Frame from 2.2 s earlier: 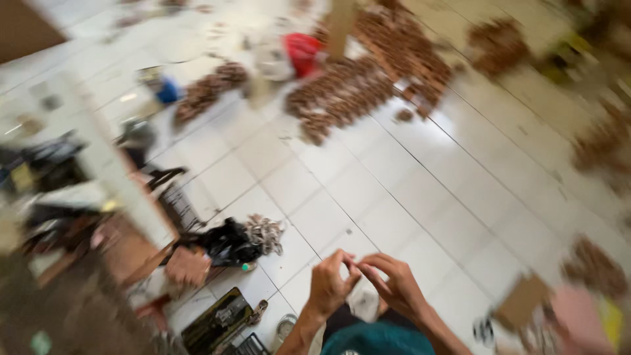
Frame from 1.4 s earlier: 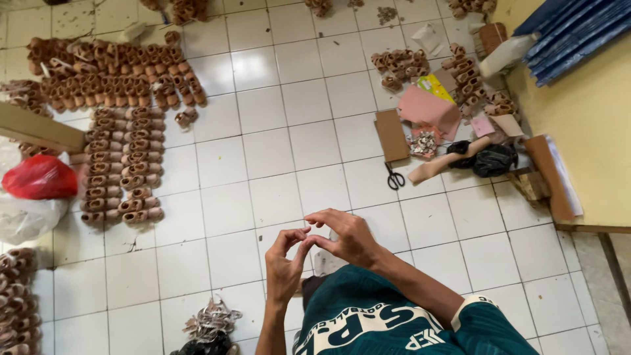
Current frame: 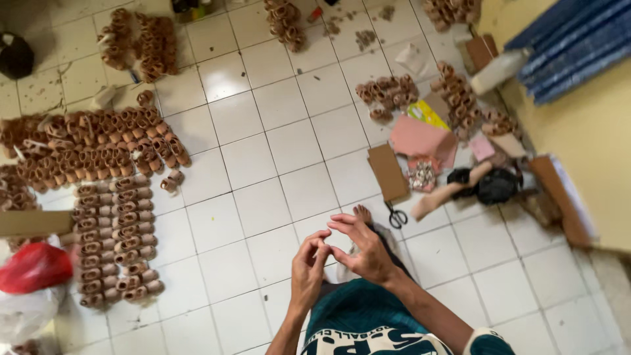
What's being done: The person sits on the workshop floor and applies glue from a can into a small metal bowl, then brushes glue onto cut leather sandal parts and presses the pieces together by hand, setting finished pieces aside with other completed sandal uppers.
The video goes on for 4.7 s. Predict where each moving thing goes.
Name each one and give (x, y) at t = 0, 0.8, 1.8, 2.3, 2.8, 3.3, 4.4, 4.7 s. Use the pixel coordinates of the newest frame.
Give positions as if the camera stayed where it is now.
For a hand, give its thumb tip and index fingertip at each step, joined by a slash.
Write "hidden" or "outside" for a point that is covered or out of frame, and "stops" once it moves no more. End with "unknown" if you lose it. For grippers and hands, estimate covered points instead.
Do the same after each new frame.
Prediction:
left hand: (324, 245)/(329, 246) (332, 192)/(343, 190) (317, 261)/(325, 258) (309, 294)/(306, 288) outside outside outside outside
right hand: (332, 249)/(332, 224) (339, 191)/(325, 180) (321, 244)/(309, 237) (315, 277)/(295, 274) outside outside outside outside

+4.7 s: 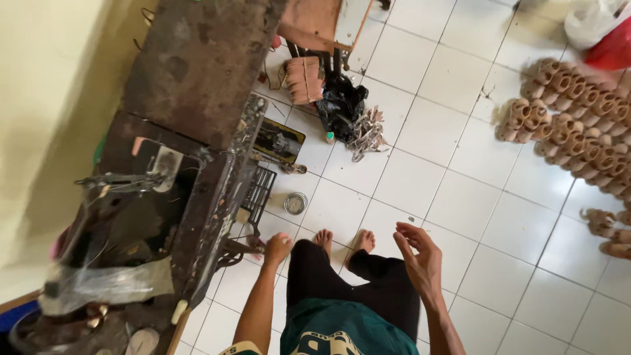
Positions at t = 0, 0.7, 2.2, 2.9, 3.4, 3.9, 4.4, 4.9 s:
small round tin with green label: (295, 203) (299, 201) (317, 133) stops
large bunch of thin pale straps: (366, 137) (366, 137) (366, 137) (365, 139) (366, 170) (475, 263) (447, 279) (447, 279)
small bunch of thin pale straps: hidden hidden hidden hidden hidden hidden (364, 173) (400, 192)
left hand: (295, 235)/(291, 230) (313, 208)/(292, 184) (325, 144)/(313, 117) (325, 168)/(323, 161) (362, 147)/(357, 147) (370, 161)/(364, 148) (360, 175)/(369, 144) (399, 195)/(404, 186)
right hand: (397, 235)/(399, 226) (370, 204)/(373, 198) (338, 159)/(344, 144) (361, 127)/(368, 112) (376, 167)/(380, 160) (479, 263)/(488, 259) (426, 268)/(437, 286) (377, 217)/(397, 203)

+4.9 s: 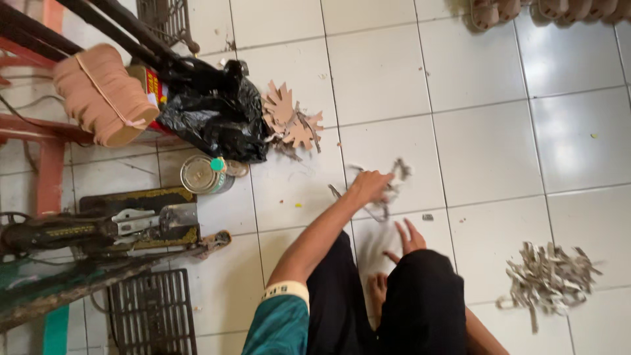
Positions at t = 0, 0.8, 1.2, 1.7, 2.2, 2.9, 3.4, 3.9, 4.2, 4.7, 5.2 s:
stack of tan leather cut-outs: (291, 118) (291, 118) (291, 118) (291, 118) (294, 126) (287, 117) (289, 117) (290, 128) (293, 137) (326, 185) (396, 226)
small bunch of thin pale straps: (385, 186) (382, 197) (359, 179) (333, 202) (340, 189) (387, 189) (390, 188) (391, 187) (391, 187) (506, 282) hidden
left hand: (387, 192)/(387, 174) (272, 110)/(270, 108) (296, 160)/(297, 153) (280, 129)/(280, 114) (300, 94)/(301, 92) (338, 144)/(332, 114) (288, 95)/(269, 80) (291, 127)/(257, 97) (298, 135)/(266, 103) (328, 186)/(310, 149) (404, 223)/(388, 180)
right hand: (376, 246)/(392, 208) (416, 193)/(430, 173) (341, 202)/(349, 163) (320, 216)/(333, 188) (300, 192)/(318, 149) (365, 179)/(393, 157) (367, 175)/(377, 152) (316, 165)/(312, 152) (318, 157)/(312, 130) (491, 258)/(524, 245) (460, 285)/(488, 277)

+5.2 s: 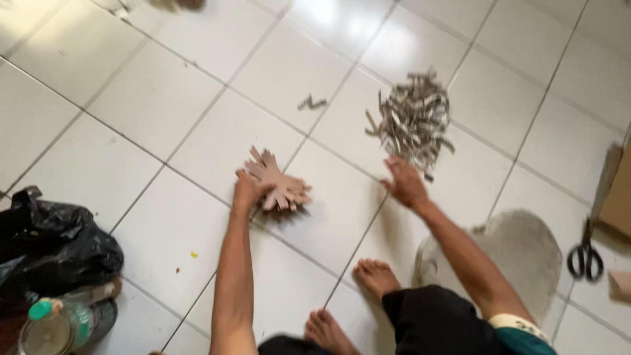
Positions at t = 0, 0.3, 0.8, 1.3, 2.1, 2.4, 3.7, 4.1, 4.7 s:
large bunch of thin pale straps: (414, 121) (414, 121) (434, 126) (456, 140) (456, 140) (456, 140) (456, 140) (456, 140) hidden
stack of tan leather cut-outs: (277, 184) (284, 196) (293, 197) (350, 171) (376, 158) (376, 158) (376, 158) hidden hidden
left hand: (285, 178)/(242, 161) (285, 191)/(249, 185) (294, 195)/(261, 180) (349, 171)/(322, 144) (242, 191)/(230, 183) (290, 193)/(281, 191) unknown
right hand: (375, 178)/(381, 151) (304, 129)/(295, 100) (399, 137)/(397, 115) (398, 231)/(408, 201) (379, 195)/(382, 175) (442, 202)/(446, 185) unknown

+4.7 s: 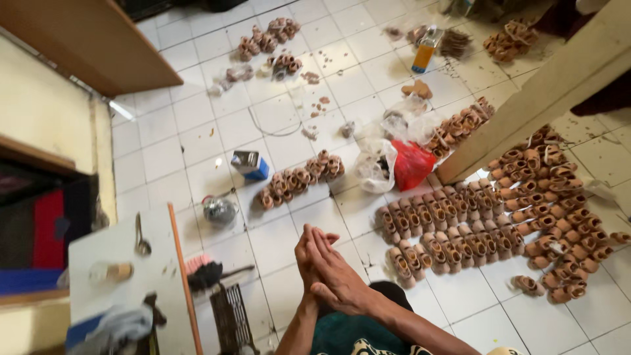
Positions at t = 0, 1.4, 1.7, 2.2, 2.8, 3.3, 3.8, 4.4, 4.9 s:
left hand: (315, 238)/(325, 233) outside outside outside outside/(414, 1) (419, 20)/(421, 23) (427, 36)/(436, 37) (424, 36)/(429, 38) (420, 37)/(431, 35)
right hand: (312, 285)/(311, 238) outside outside outside/(430, 2) (409, 17)/(424, 29) (419, 30)/(446, 29) (415, 33)/(437, 34) (411, 36)/(432, 39) (412, 37)/(432, 39)

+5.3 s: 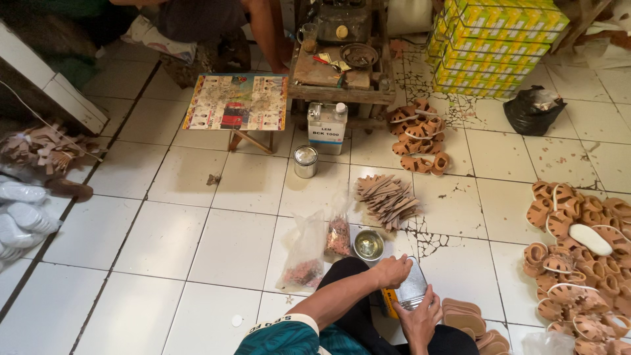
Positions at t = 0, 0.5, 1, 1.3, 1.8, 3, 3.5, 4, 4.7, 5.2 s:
yellow and blue rectangular glue can: (406, 287) (406, 287) (407, 286) (407, 285) (407, 285) (407, 285) (406, 286) (412, 289) (408, 286) (412, 273)
small white screw cap: hidden hidden hidden hidden hidden hidden hidden hidden (315, 225) (297, 224)
left hand: (402, 279)/(411, 261) (401, 280)/(412, 260) (401, 278)/(412, 259) (402, 276)/(412, 259) (405, 285)/(413, 261) (405, 286)/(411, 262) (409, 287)/(412, 259) (418, 280)/(412, 253) (312, 210)/(321, 217) (298, 208)/(297, 206)
right hand: (389, 297)/(433, 275) (390, 297)/(433, 275) (389, 296)/(434, 276) (390, 296)/(434, 275) (390, 295)/(434, 276) (389, 296)/(434, 277) (390, 294)/(433, 275) (386, 300)/(455, 286) (396, 283)/(454, 268) (398, 272)/(437, 233)

